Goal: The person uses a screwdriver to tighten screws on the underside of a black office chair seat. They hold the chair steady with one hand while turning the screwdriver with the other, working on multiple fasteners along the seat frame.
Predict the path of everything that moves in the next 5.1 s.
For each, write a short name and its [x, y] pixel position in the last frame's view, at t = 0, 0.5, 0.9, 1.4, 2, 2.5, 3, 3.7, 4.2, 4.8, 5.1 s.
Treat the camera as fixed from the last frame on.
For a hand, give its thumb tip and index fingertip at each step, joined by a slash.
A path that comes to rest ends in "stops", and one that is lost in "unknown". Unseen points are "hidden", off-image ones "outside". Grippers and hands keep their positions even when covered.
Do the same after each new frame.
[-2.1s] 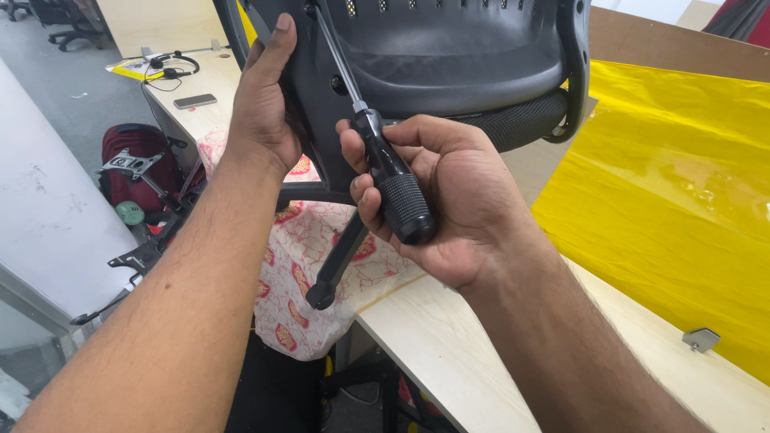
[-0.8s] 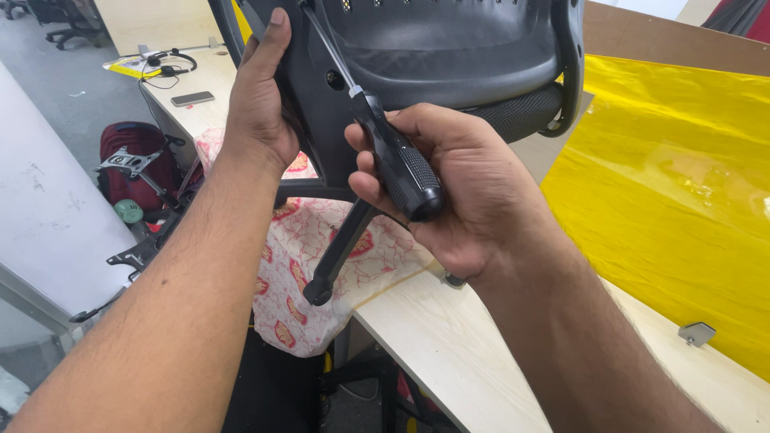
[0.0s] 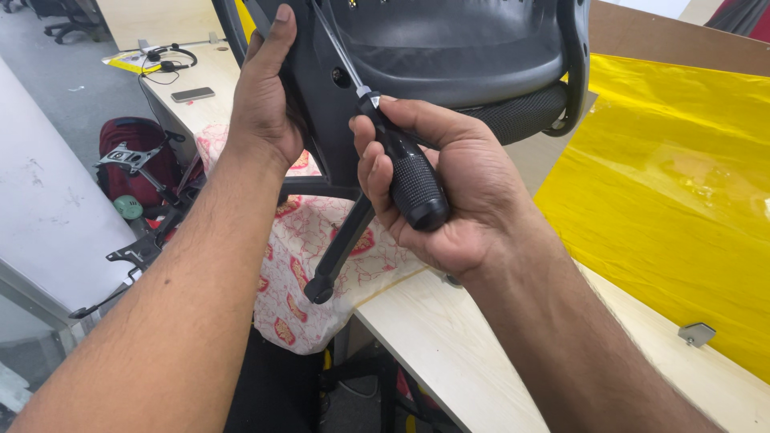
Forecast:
black-handled screwdriver: [387, 135] [386, 135] [384, 134] [388, 137] [378, 139] [383, 136] [383, 138] [360, 123] [349, 125] [347, 129] [368, 134]
right hand: [390, 97]/[371, 124] [401, 115]/[349, 119] [393, 103]/[365, 129] [405, 119]/[361, 127] [378, 108]/[371, 133] [390, 105]/[356, 123] [392, 107]/[369, 129] [372, 75]/[325, 115] [380, 104]/[340, 116] [358, 81]/[323, 116] [379, 88]/[317, 108]

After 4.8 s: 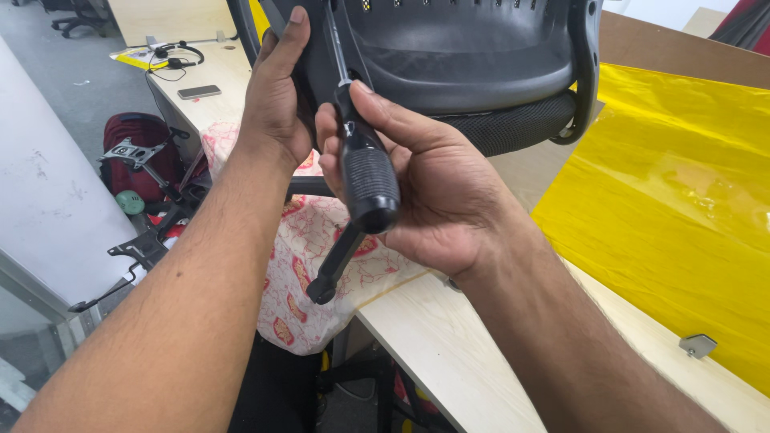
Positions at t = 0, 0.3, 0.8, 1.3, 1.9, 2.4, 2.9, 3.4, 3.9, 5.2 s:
black-handled screwdriver: [355, 130] [376, 136] [368, 128] [389, 136] [386, 139] [394, 129] [396, 122] [400, 119] [371, 137] [397, 121]
right hand: [368, 82]/[332, 116] [388, 90]/[326, 109] [392, 96]/[340, 111] [391, 83]/[351, 120] [395, 106]/[354, 121] [402, 88]/[377, 119] [406, 87]/[364, 97] [403, 79]/[373, 98] [361, 92]/[355, 133] [399, 74]/[375, 108]

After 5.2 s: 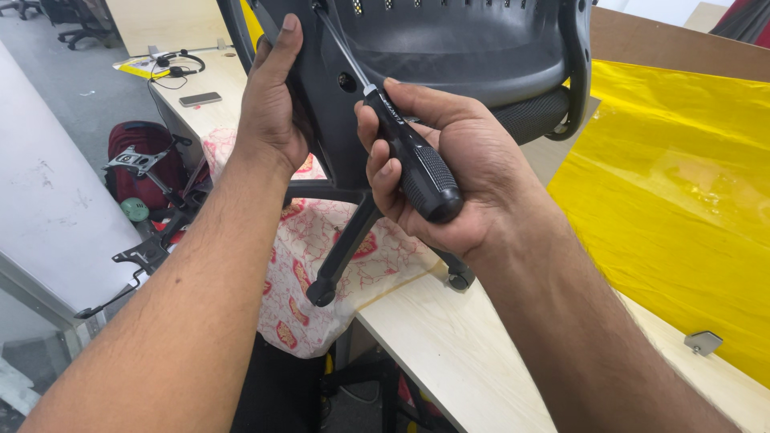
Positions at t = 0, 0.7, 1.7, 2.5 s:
right hand: [394, 79]/[372, 112] [396, 72]/[380, 104] [417, 94]/[375, 107] [415, 98]/[381, 117]

